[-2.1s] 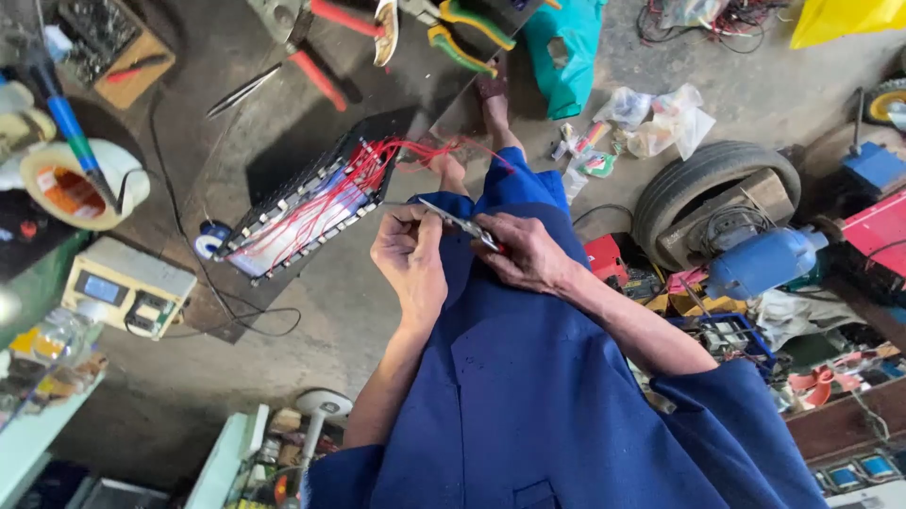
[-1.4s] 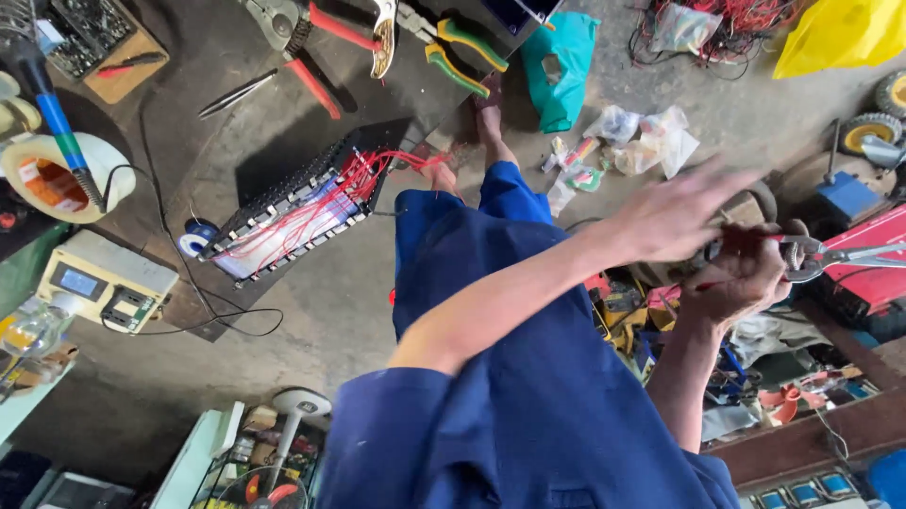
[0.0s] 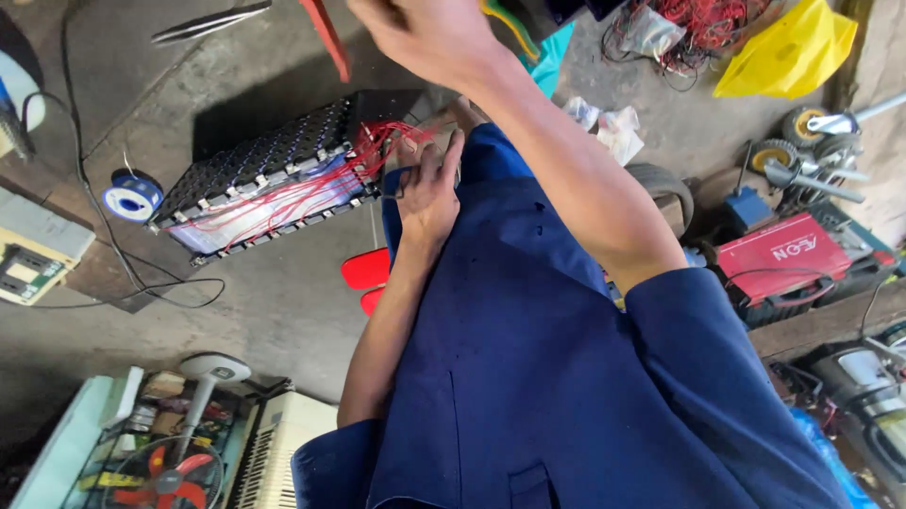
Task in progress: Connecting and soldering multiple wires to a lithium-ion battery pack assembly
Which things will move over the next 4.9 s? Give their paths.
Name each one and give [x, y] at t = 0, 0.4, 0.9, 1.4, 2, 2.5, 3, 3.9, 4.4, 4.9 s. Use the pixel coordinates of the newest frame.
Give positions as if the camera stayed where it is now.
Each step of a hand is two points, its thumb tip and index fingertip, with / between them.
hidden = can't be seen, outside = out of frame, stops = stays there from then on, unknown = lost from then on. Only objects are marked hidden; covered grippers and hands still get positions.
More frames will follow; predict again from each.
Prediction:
wire stripper with red handles: [326, 34] [626, 156] [524, 188] [545, 190] [545, 187] [537, 183] [521, 161] hidden hidden [291, 11]
thin red wire: hidden [503, 170] [485, 139] [474, 140] [485, 136] [480, 134] [472, 137] [386, 190] [377, 198] [381, 205]
left hand: [441, 171]/[455, 133] [480, 171]/[489, 162] [508, 164]/[512, 158] [490, 181]/[487, 168] [489, 171]/[489, 174] [482, 169]/[485, 171] [493, 160]/[493, 162] [420, 218]/[423, 215] [410, 222]/[421, 219] [436, 228]/[445, 227]
right hand: outside/[420, 34] [592, 202]/[615, 185] [515, 218]/[508, 166] [532, 217]/[510, 158] [531, 215]/[511, 156] [523, 214]/[512, 159] [512, 201]/[504, 177] [326, 51]/[311, 31] [416, 219]/[418, 219] [454, 225]/[456, 228]

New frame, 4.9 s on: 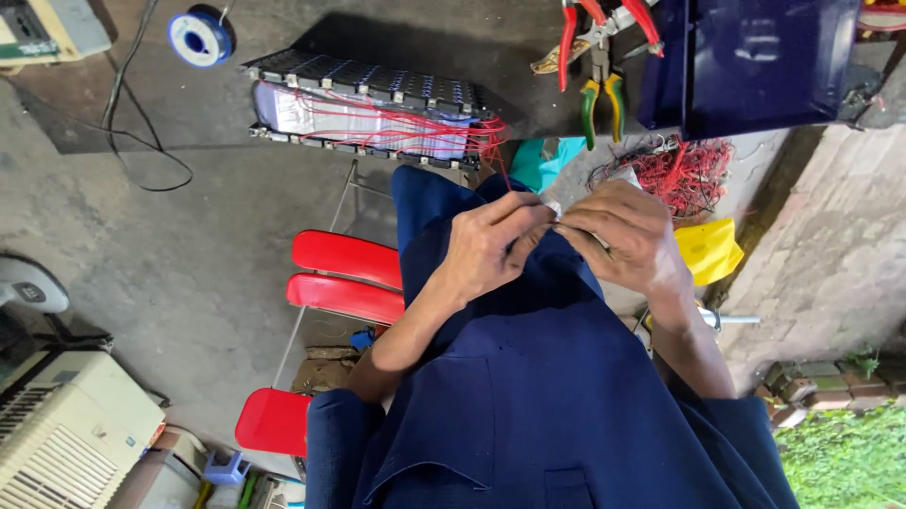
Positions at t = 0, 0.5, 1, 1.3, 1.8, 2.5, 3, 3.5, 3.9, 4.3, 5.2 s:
thin red wire: [505, 175] [501, 180] [503, 160] [509, 154] [514, 143] [520, 145] [535, 124] [511, 135] [435, 141] [459, 122] [422, 109]
left hand: [545, 217]/[553, 220] [537, 214]/[545, 227] [551, 185]/[562, 197] [564, 163]/[580, 163] [583, 146]/[581, 156] [593, 150]/[593, 160] [470, 176]/[469, 173] [438, 165]/[436, 166] [424, 141]/[429, 150] [392, 130]/[391, 109] [392, 98]/[401, 97]
right hand: [558, 222]/[561, 225] [567, 232]/[574, 210] [575, 200]/[579, 190] [583, 153]/[582, 150] [588, 145]/[599, 139] [587, 157]/[600, 154] [565, 89]/[561, 90] [523, 132]/[527, 126] [444, 152]/[437, 147] [508, 110]/[504, 113] [429, 129]/[433, 123]

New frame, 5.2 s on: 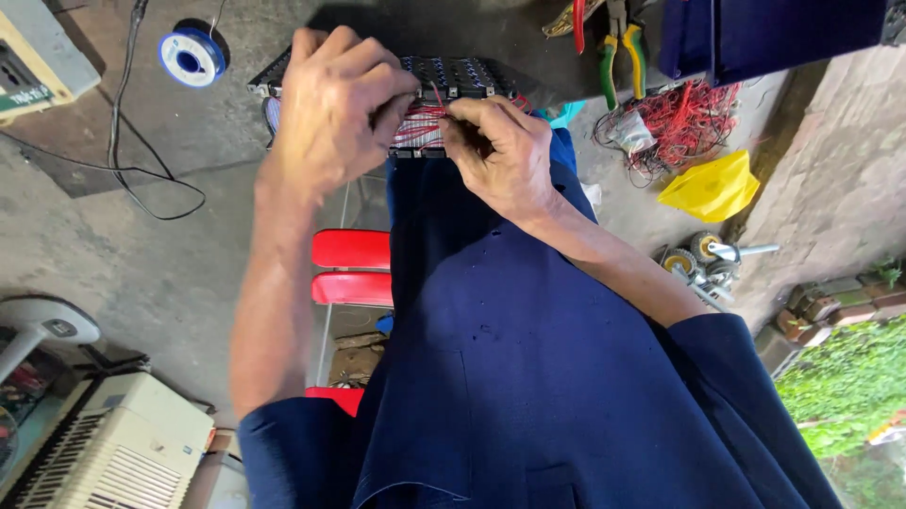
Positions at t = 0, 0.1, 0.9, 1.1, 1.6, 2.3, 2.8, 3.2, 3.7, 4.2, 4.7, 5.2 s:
left hand: [404, 93]/[414, 90] [405, 95]/[410, 86] [416, 85]/[418, 87] [418, 85]/[421, 85] [421, 84]/[423, 84] [414, 81]/[423, 86] [419, 80]/[426, 87] [422, 79]/[423, 85] [427, 78]/[426, 81] stops

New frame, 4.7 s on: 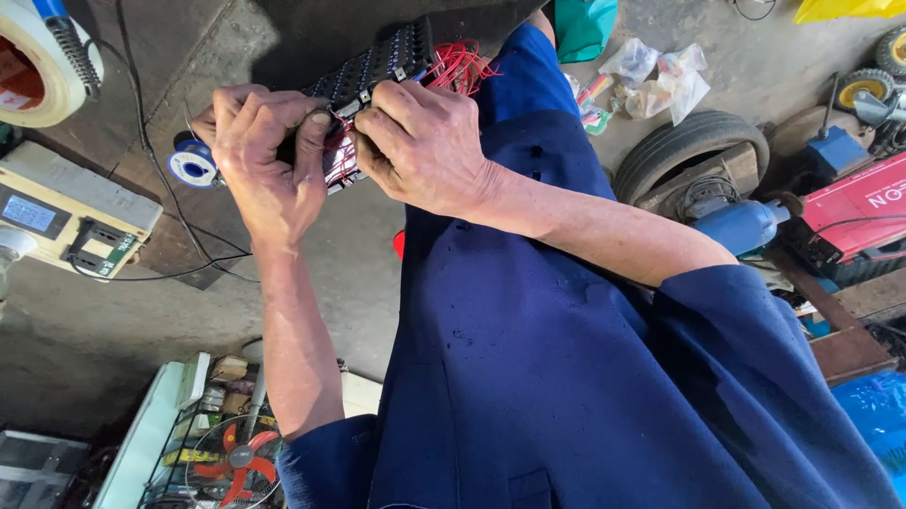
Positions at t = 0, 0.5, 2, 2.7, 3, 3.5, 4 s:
thin red wire: [343, 122] [343, 122] [345, 120] [347, 119] [345, 120] [345, 122] [348, 145]
left hand: [319, 108]/[327, 114] [319, 107]/[328, 109] [324, 109]/[333, 108] [329, 111]/[332, 109] [325, 114]/[332, 106] [330, 126]/[327, 107] [342, 157]/[331, 153]
right hand: [362, 122]/[368, 124] [358, 122]/[367, 123] [357, 120]/[372, 124] [357, 120]/[377, 127] [355, 118]/[373, 125] [357, 121]/[367, 124] [363, 147]/[370, 143]

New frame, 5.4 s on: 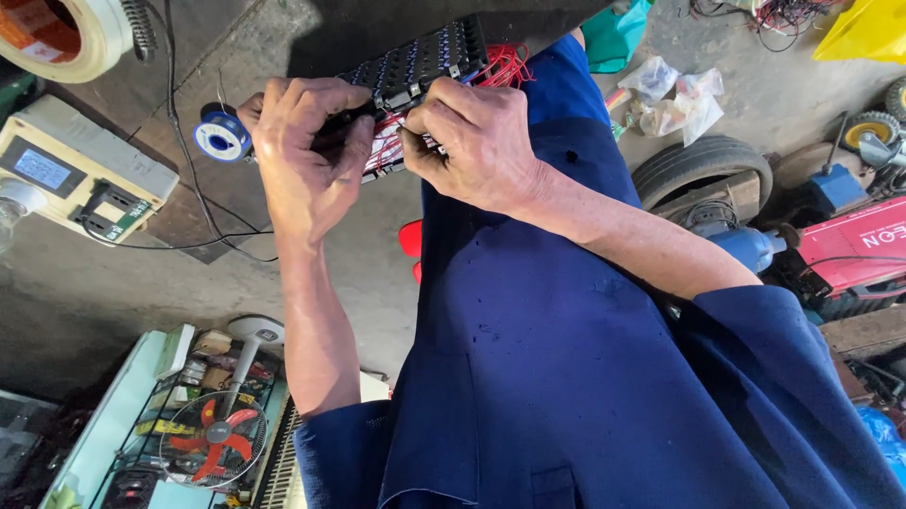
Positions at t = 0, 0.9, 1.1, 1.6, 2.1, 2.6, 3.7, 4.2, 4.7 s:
thin red wire: [391, 117] [389, 116] [390, 117] [388, 121] [380, 119] [392, 122] [399, 116] [408, 110] [408, 110]
soldering iron: [140, 25] [140, 25] [140, 25] [140, 25] [140, 25] [140, 25] [140, 25] [140, 25] [266, 147]
left hand: [366, 123]/[369, 104] [365, 119]/[369, 103] [365, 120]/[373, 103] [366, 103]/[375, 99] [353, 100]/[375, 96] [339, 111]/[355, 111] [357, 101]/[368, 109] [238, 260]/[241, 250] [289, 282]/[292, 278]
right hand: [414, 118]/[421, 132] [410, 113]/[417, 127] [409, 111]/[419, 127] [412, 121]/[416, 131] [392, 122]/[397, 121] [389, 126]/[403, 120] [427, 166]/[435, 154] [488, 101]/[487, 98] [238, 2]/outside

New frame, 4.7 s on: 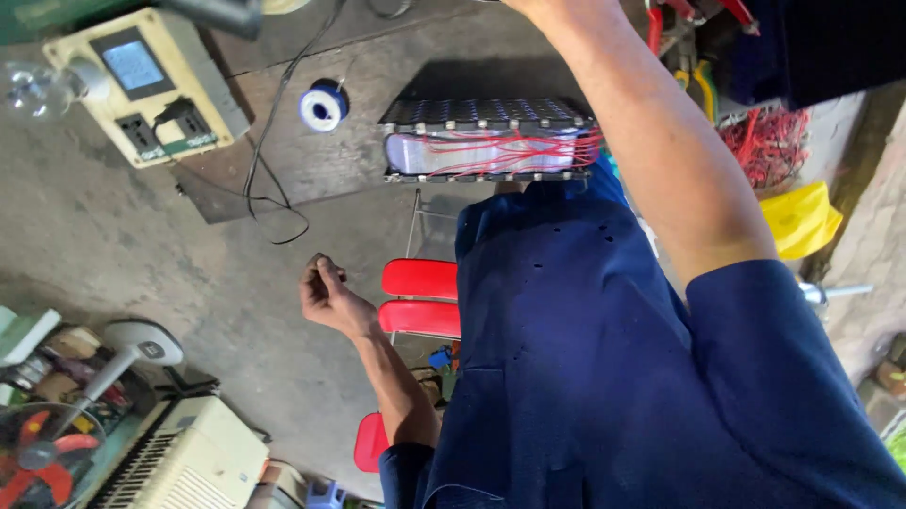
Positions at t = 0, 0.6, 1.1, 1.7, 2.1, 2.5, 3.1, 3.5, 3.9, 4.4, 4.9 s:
soldering iron: [476, 116] [564, 255] [652, 195] [644, 177] [642, 167] [631, 162] stops
blue solder spool: [324, 106] [324, 106] [353, 217] [474, 221] [485, 194] [488, 186] stops
left hand: [320, 263]/[323, 260] [309, 101]/[274, 74] [378, 213]/[357, 193] [490, 201]/[485, 195] [490, 172]/[491, 175] [493, 166]/[495, 169] stops
right hand: [469, 20]/outside [581, 150]/[568, 124] [644, 192]/[629, 170] [637, 168]/[616, 158] [628, 158]/[610, 149] [619, 152]/[602, 147] stops

